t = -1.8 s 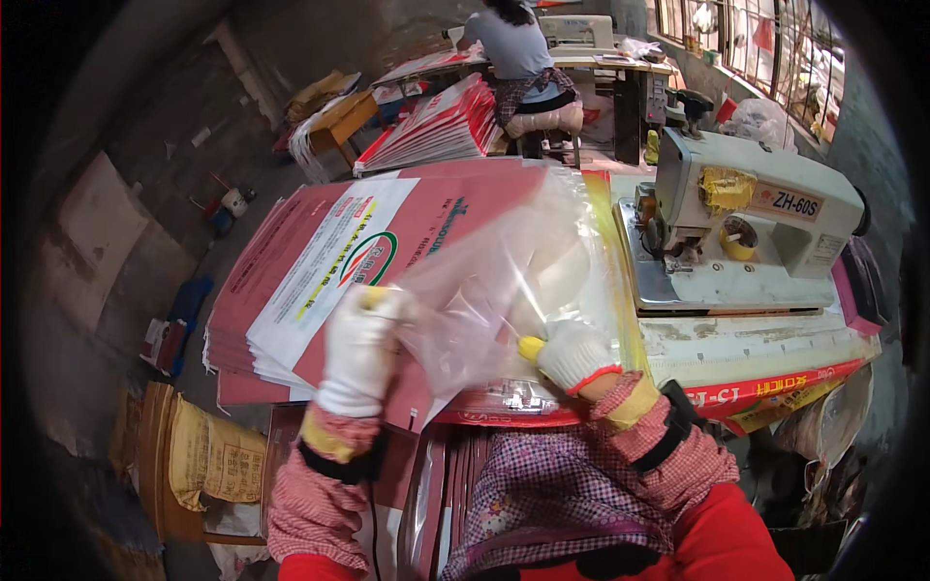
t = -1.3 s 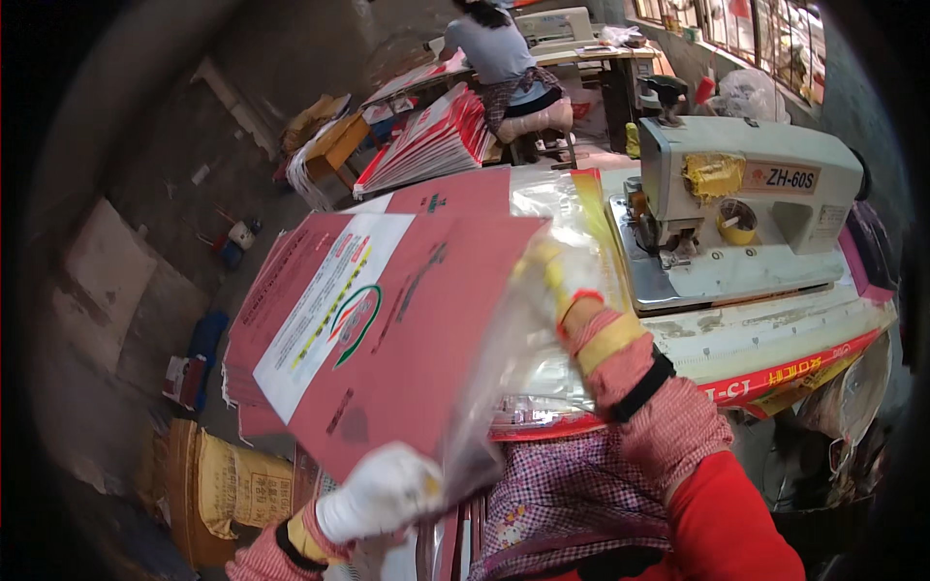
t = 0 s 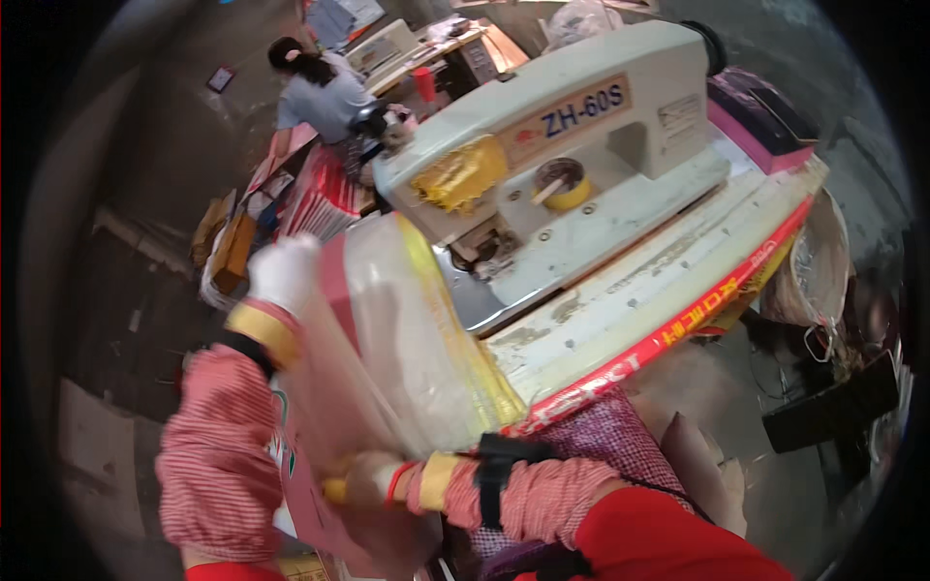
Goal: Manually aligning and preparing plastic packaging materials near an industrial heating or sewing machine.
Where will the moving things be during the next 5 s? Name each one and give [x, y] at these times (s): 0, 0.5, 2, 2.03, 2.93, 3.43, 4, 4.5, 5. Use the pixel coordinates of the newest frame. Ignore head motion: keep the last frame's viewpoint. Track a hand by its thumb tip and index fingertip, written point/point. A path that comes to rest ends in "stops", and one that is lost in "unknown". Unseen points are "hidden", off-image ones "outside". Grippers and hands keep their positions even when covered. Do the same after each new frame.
pink and white plastic bag with clear liner: [337, 436] [339, 442] [464, 439] [464, 439] [388, 342] [384, 291] [370, 323] [382, 267] [411, 296]
left hand: [297, 261]/[299, 259] [270, 189]/[266, 190] [442, 254]/[448, 244] [442, 254]/[447, 245] [384, 167]/[381, 156] [521, 421]/[514, 373] [432, 513]/[426, 502] [452, 431]/[482, 416] [408, 378]/[399, 372]
right hand: [346, 497]/[340, 488] [476, 444]/[471, 423] [588, 439]/[583, 420] [591, 435]/[588, 417] [478, 304]/[483, 285] [478, 313]/[464, 302] [490, 336]/[491, 332] [482, 328]/[493, 327] [483, 330]/[489, 329]

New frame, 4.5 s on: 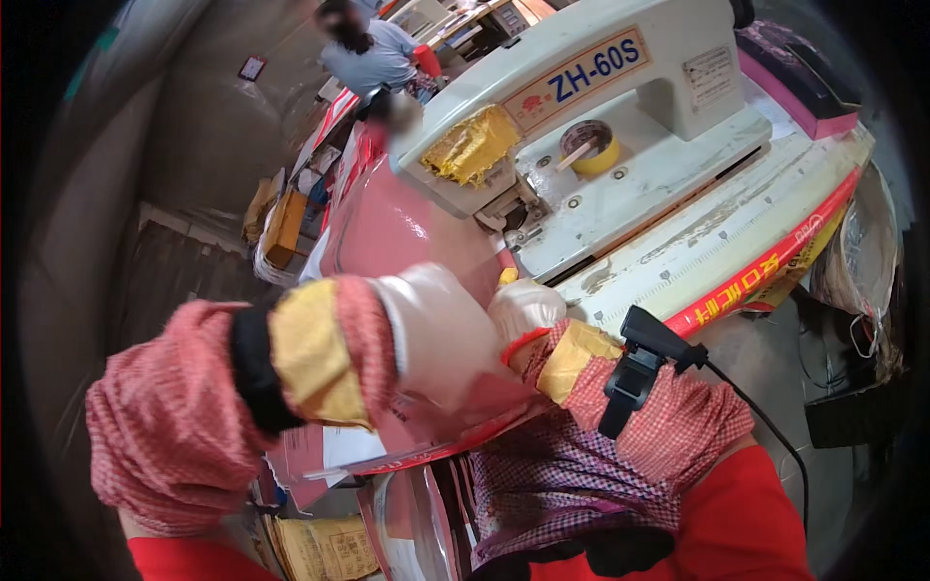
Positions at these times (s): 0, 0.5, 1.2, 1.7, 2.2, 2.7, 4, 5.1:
pink and white plastic bag with clear liner: [407, 240] [440, 262] [402, 260] [406, 258] [403, 321] [352, 282] [314, 456] [340, 578]
left hand: [464, 403]/[499, 388] [421, 350]/[415, 344] [493, 446]/[488, 436] [522, 446]/[532, 430] [444, 294]/[459, 290] [519, 379]/[523, 374] [299, 491]/[312, 475] outside
right hand: [515, 295]/[527, 295] [519, 297]/[525, 296] [607, 344]/[614, 345] [542, 284]/[550, 288] [556, 291]/[566, 299] [510, 302]/[520, 283] [431, 577]/[417, 565] [404, 469]/[390, 460]

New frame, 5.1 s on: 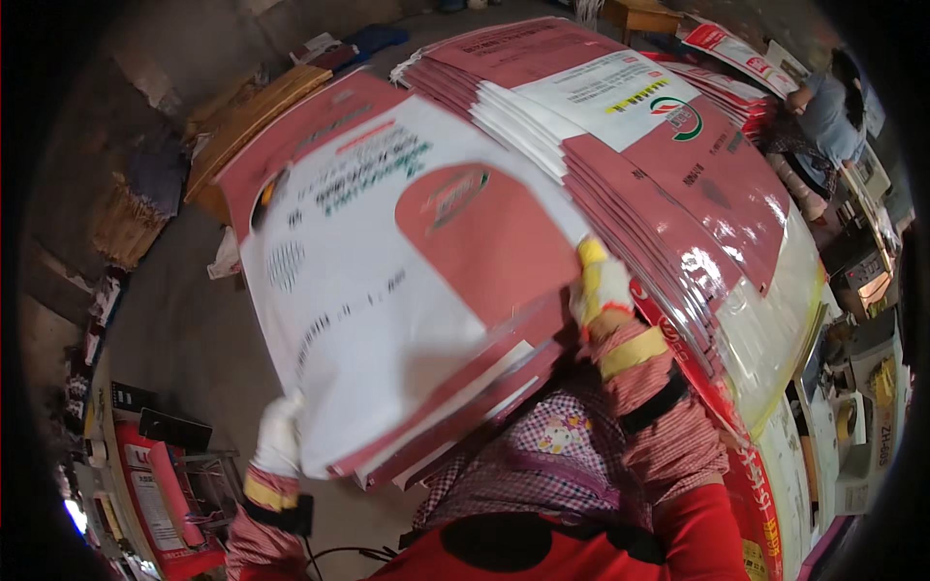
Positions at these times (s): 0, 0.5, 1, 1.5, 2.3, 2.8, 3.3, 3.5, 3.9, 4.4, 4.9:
pink and white plastic bag with clear liner: [400, 261] [455, 291] [587, 239] [587, 239] [587, 239] [587, 239] hidden hidden hidden hidden hidden
pink and white plastic bag with clear liner: [639, 116] [639, 116] [639, 116] [653, 168] [643, 179] [649, 171] [587, 183] [617, 177] [536, 223] [601, 184] [610, 226]
left hand: [297, 391]/[315, 392] [383, 432]/[374, 429] [692, 287]/[694, 280] [711, 266]/[721, 261] [748, 333]/[735, 310] [750, 196]/[744, 187] [629, 441]/[622, 430] [770, 358]/[786, 348] [796, 279]/[797, 274] [882, 204]/[881, 196] [888, 232]/[885, 225]
right hand: [582, 272]/[586, 249] [594, 317]/[599, 315] [576, 387]/[571, 375] [791, 391]/[760, 366] [758, 312]/[748, 322] [783, 325]/[798, 313] [783, 291]/[775, 279] [762, 294]/[767, 284] [722, 318]/[725, 282] [624, 354]/[613, 315] [778, 435]/[802, 434]

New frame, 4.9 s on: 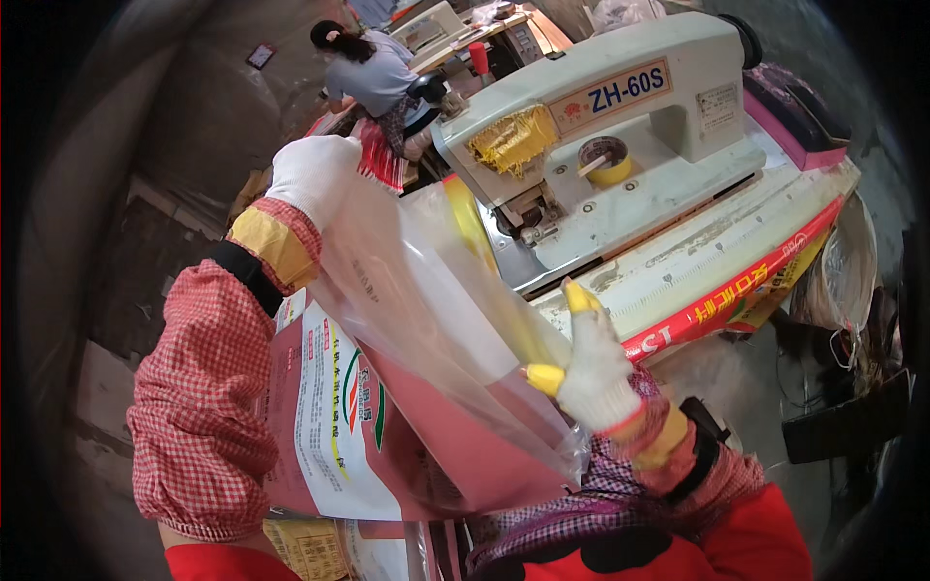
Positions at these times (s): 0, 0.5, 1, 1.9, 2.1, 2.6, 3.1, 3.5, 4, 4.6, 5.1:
pink and white plastic bag with clear liner: [385, 407] [396, 408] [493, 407] [465, 368] [468, 364] [450, 336] [432, 268] [435, 328] [399, 340] [412, 312] [405, 301]
left hand: [335, 166]/[335, 163] [353, 160]/[354, 160] [469, 229]/[470, 225] [485, 256]/[489, 258] [478, 231]/[477, 230] [451, 210]/[455, 206] [492, 426]/[444, 391] [551, 252]/[531, 263] [515, 302]/[497, 289] [437, 214]/[428, 212] [410, 477]/[392, 463]
right hand: [550, 349]/[567, 299] [511, 381]/[516, 376] [567, 409]/[558, 395] [624, 419]/[619, 404] [594, 391]/[590, 372] [518, 258]/[523, 257] [517, 275]/[514, 268] [516, 268]/[516, 269] [515, 266]/[516, 266] [525, 266]/[527, 265] [519, 270]/[517, 270]

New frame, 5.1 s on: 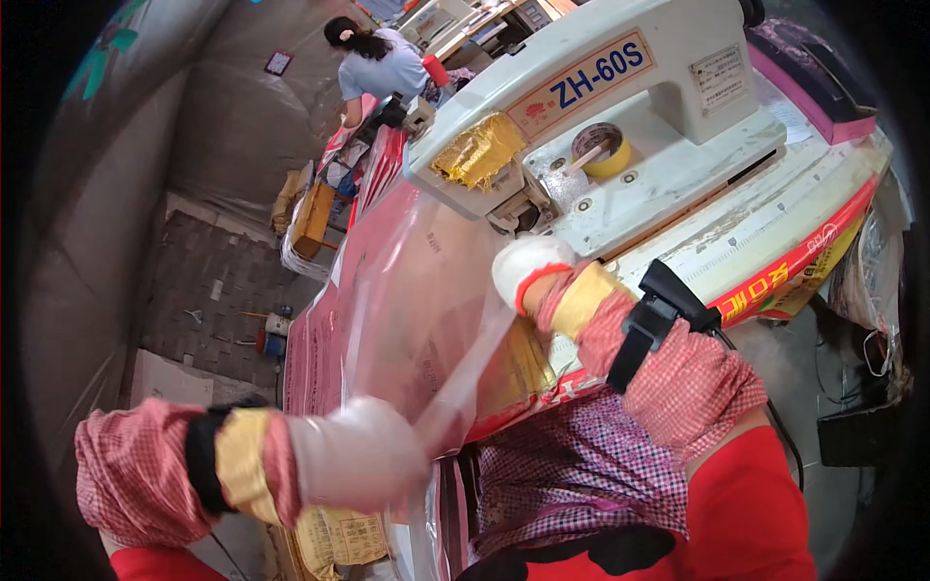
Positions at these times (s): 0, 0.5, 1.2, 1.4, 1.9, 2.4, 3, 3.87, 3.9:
pink and white plastic bag with clear liner: [392, 320] [394, 328] [443, 347] [403, 315] [419, 345] [389, 280] [400, 273] [393, 266] [396, 264]
left hand: [388, 480]/[376, 467] [501, 498]/[489, 482] [426, 344]/[428, 313] [426, 466]/[422, 451] [432, 305]/[418, 273] [439, 449]/[434, 435] [501, 406]/[511, 397] [514, 335]/[516, 329] [518, 322]/[520, 316]
right hand: [516, 273]/[517, 272] [481, 358]/[481, 341] [531, 306]/[543, 303] [538, 284]/[547, 286] [517, 306]/[523, 304] [543, 336]/[549, 331] [543, 334]/[548, 323] [521, 290]/[529, 279] [524, 283]/[532, 275]

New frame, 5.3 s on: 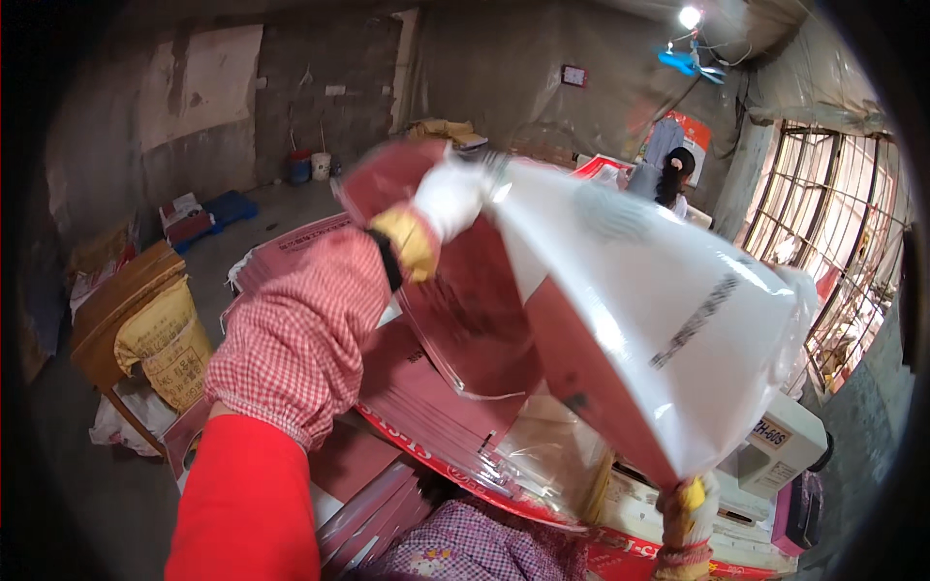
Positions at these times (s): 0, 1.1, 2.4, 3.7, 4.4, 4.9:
pink and white plastic bag with clear liner: [596, 290] [396, 393] [278, 487] [453, 440] stops
pink and white plastic bag with clear liner: [450, 320] [450, 320] [450, 320] [531, 345] [490, 316] [484, 370]
left hand: [486, 188]/[483, 188] [255, 335]/[250, 326] outside [525, 452]/[525, 446] [491, 337]/[487, 340] [369, 556]/[374, 554]
right hand: [684, 474]/[682, 477] [603, 422]/[605, 410] [432, 472]/[434, 469] [566, 436]/[551, 441] [549, 418]/[557, 423] [559, 375]/[570, 371]

